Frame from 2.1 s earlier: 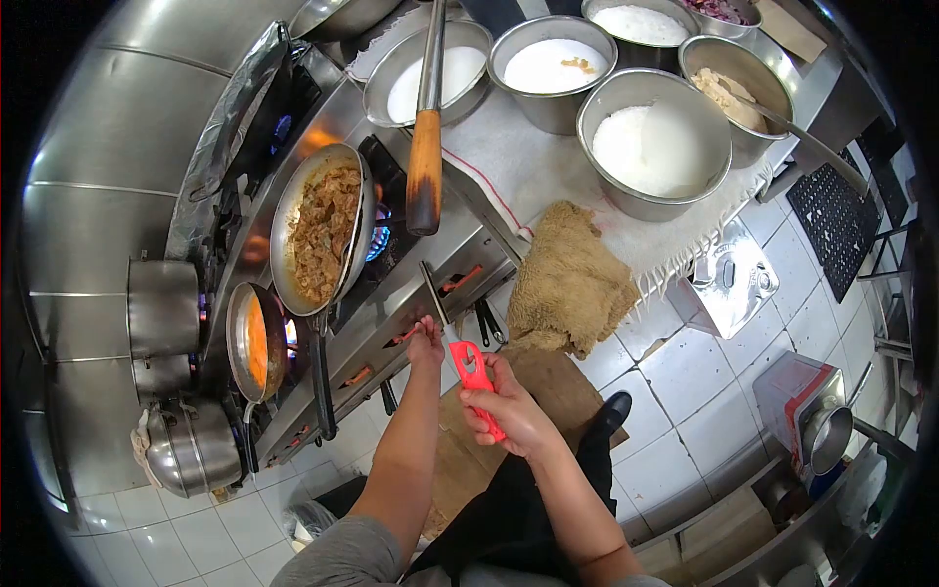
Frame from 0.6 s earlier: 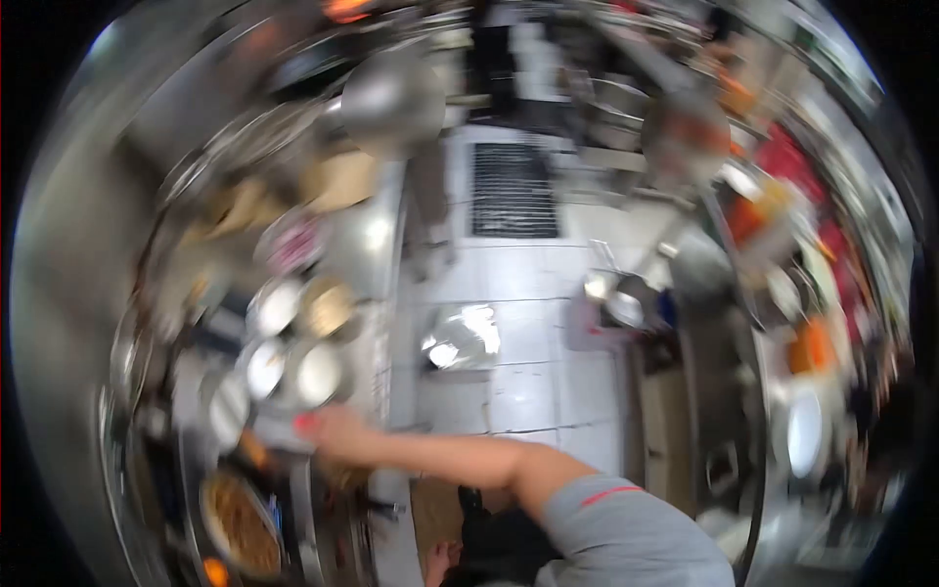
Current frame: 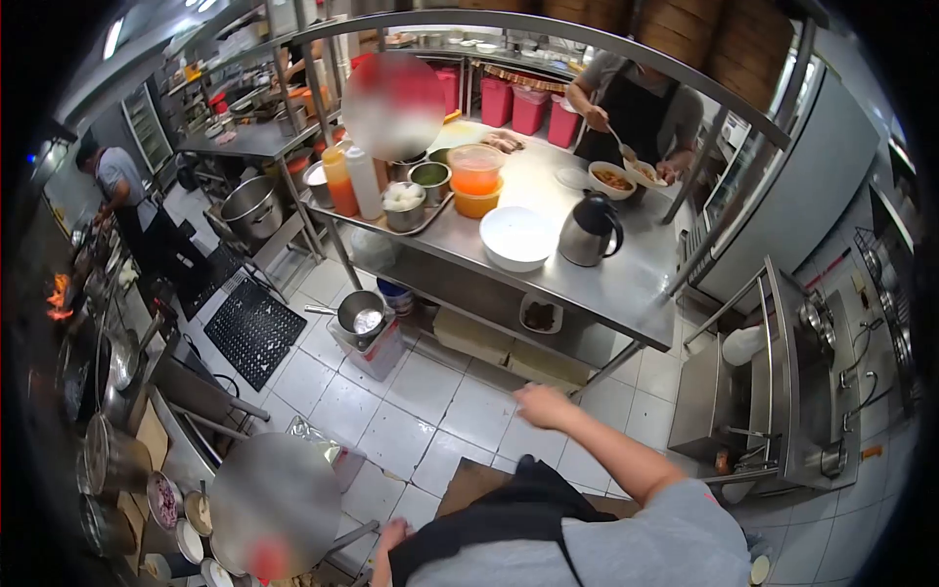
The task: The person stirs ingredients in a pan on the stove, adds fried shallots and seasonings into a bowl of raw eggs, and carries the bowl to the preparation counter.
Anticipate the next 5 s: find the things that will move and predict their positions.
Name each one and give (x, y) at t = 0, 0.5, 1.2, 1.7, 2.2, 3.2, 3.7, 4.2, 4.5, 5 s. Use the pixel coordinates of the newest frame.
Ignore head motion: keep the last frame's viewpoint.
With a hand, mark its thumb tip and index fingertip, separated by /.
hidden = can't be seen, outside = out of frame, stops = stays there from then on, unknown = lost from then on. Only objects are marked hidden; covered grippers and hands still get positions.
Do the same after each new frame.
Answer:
left hand: (414, 520)/(411, 521) (560, 375)/(554, 370) (715, 351)/(711, 351) (726, 283)/(720, 283) (732, 216)/(727, 216) (629, 166)/(626, 168) (600, 154)/(599, 157) (567, 111)/(563, 114) (547, 120)/(544, 124) (512, 55)/(508, 59)
right hand: (518, 417)/(520, 406) (662, 426)/(664, 416) (729, 413)/(731, 411) (745, 309)/(742, 306) (757, 278)/(755, 280) (704, 193)/(705, 198) (639, 116)/(637, 117) (611, 108)/(611, 109) (570, 68)/(567, 68) (560, 54)/(559, 53)

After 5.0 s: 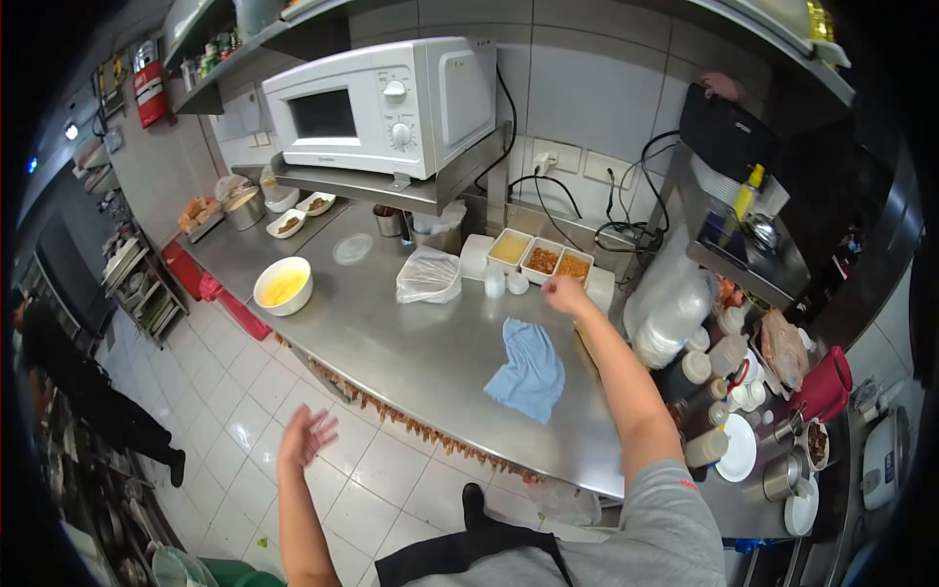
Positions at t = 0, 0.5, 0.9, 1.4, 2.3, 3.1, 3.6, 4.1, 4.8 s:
white bowl of raw eggs: (283, 286) (284, 284) (282, 292) (318, 318) (482, 331) (481, 333) (482, 333) (483, 338) (578, 537)
left hand: (304, 412)/(309, 410) (287, 295)/(298, 308) (285, 297)/(294, 299) (309, 331)/(321, 328) (453, 344)/(466, 342) (454, 345)/(466, 346) (455, 344)/(468, 346) (456, 338)/(468, 343) (562, 555)/(565, 556)
right hand: (547, 298)/(544, 289) (529, 269)/(537, 256) (535, 266)/(537, 259) (537, 265)/(536, 262) (479, 295)/(474, 289) (483, 299)/(477, 297) (540, 263)/(539, 264) (493, 291)/(496, 288) outside

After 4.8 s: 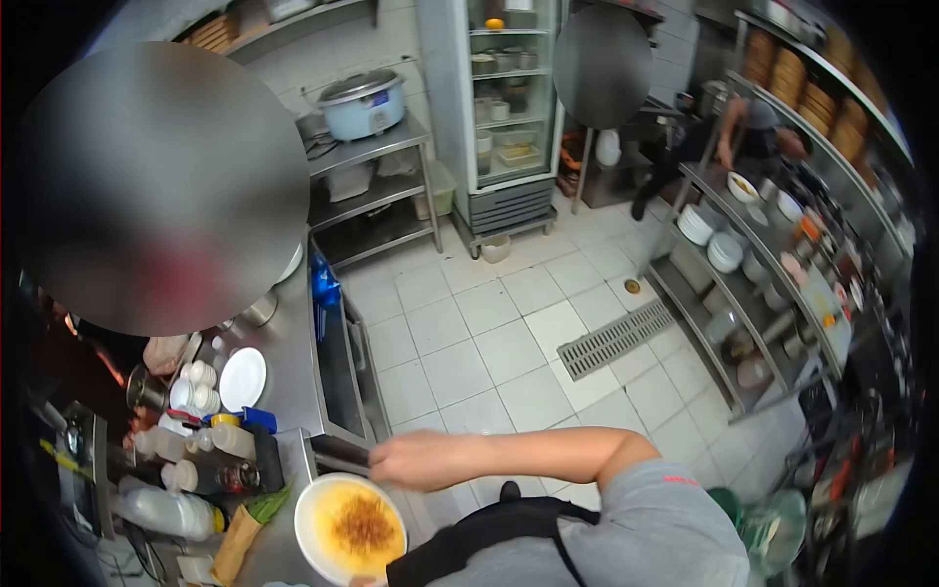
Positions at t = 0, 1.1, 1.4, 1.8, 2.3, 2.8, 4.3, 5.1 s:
white bowl of raw eggs: (351, 530) (565, 180) (595, 156) (619, 138) (610, 122) (626, 102) (713, 126) (773, 159)
left hand: (361, 552)/(366, 539) (559, 189)/(563, 195) (588, 160)/(591, 167) (609, 136)/(612, 143) (601, 116)/(603, 124) (615, 100)/(621, 106) (704, 119)/(709, 127) (766, 151)/(769, 159)
right hand: (406, 490)/(389, 483) (640, 167)/(637, 167) (628, 156)/(630, 164) (637, 138)/(632, 148) (627, 124)/(623, 131) (644, 108)/(645, 119) (728, 133)/(730, 134) (790, 185)/(792, 188)

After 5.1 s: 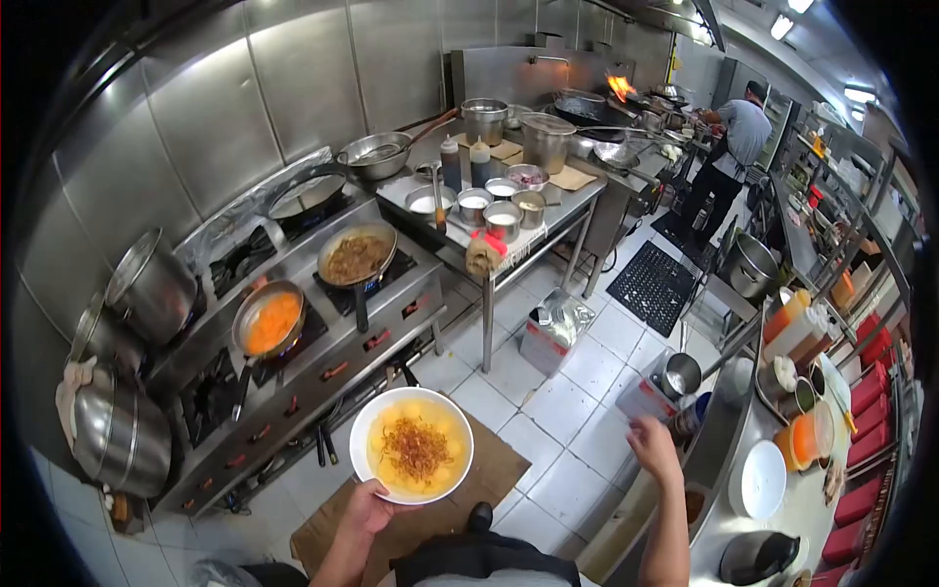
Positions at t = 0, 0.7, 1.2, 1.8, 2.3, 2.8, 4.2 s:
white bowl of raw eggs: (411, 446) (441, 270) (463, 242) (489, 222) (493, 211) (495, 212) (486, 216)
metal seasoning spoon: hidden (535, 196) (543, 189) (548, 196) (518, 178) (513, 180) (495, 187)
left hand: (383, 489)/(400, 461) (415, 293)/(425, 283) (462, 257)/(460, 257) (493, 235)/(490, 236) (496, 227)/(490, 225) (498, 227)/(495, 226) (491, 231)/(486, 231)
right hand: (628, 436)/(632, 425) (544, 199)/(544, 196) (560, 191)/(560, 194) (564, 195)/(558, 197) (546, 179)/(535, 176) (551, 183)/(535, 177) (510, 187)/(503, 188)

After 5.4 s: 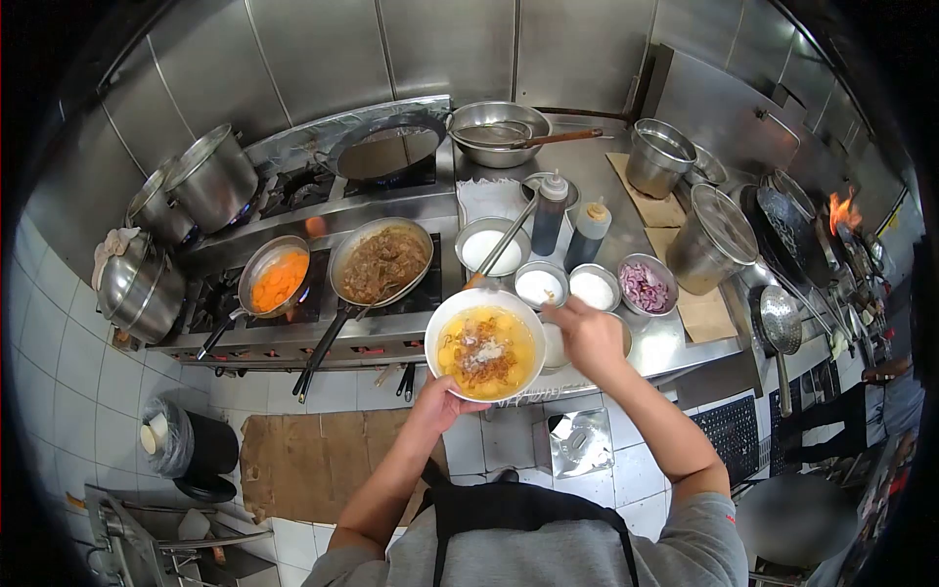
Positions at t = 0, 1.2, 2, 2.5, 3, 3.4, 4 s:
white bowl of raw eggs: (486, 345) (485, 344) (465, 355) (480, 347) (356, 453) (239, 547) outside
metal seasoning spoon: (528, 301) (545, 299) (570, 284) (556, 282) (556, 289) hidden hidden
left hand: (458, 385)/(471, 358) (460, 384)/(471, 357) (445, 396)/(451, 364) (457, 390)/(465, 360) (347, 500)/(337, 466) (254, 580)/(241, 564) outside
right hand: (570, 321)/(552, 306) (588, 325)/(574, 311) (594, 298)/(584, 290) (589, 310)/(581, 299) (557, 293)/(553, 272) (276, 467)/(274, 463) (170, 506)/(170, 506)

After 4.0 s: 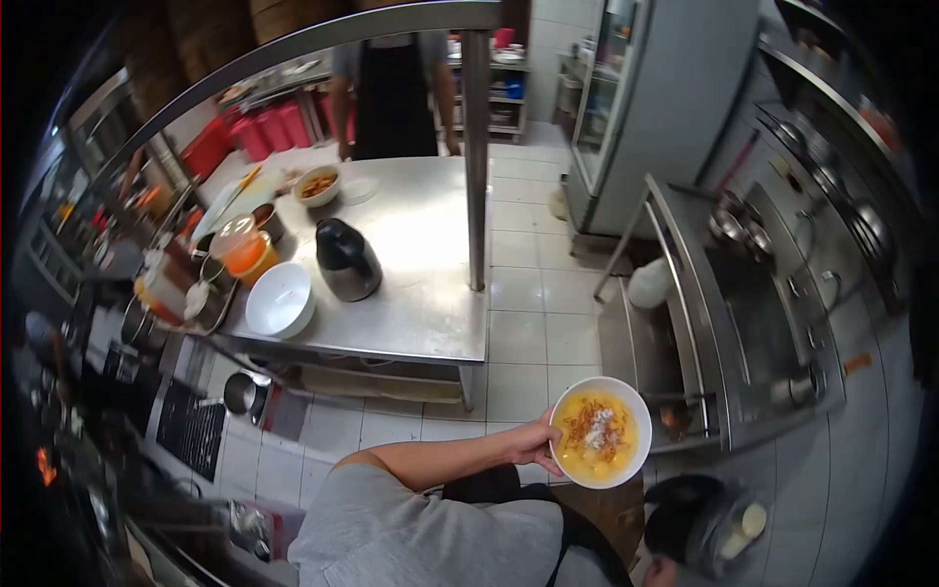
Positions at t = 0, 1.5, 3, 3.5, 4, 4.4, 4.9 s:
white bowl of raw eggs: (600, 431) (519, 138) (421, 176) stops
metal serving spoon: hidden (291, 192) (291, 192) (294, 183) (304, 175) (297, 157) (298, 160)
left hand: (561, 442)/(570, 407) (521, 147)/(518, 148) (442, 153)/(430, 171) (454, 145)/(463, 167) (447, 149)/(454, 170) stops
right hand: (652, 563)/(656, 557) (610, 160)/(606, 158) (318, 148)/(311, 152) (290, 165)/(289, 171) (303, 159)/(303, 163) (299, 141)/(298, 145) (297, 143)/(297, 147)

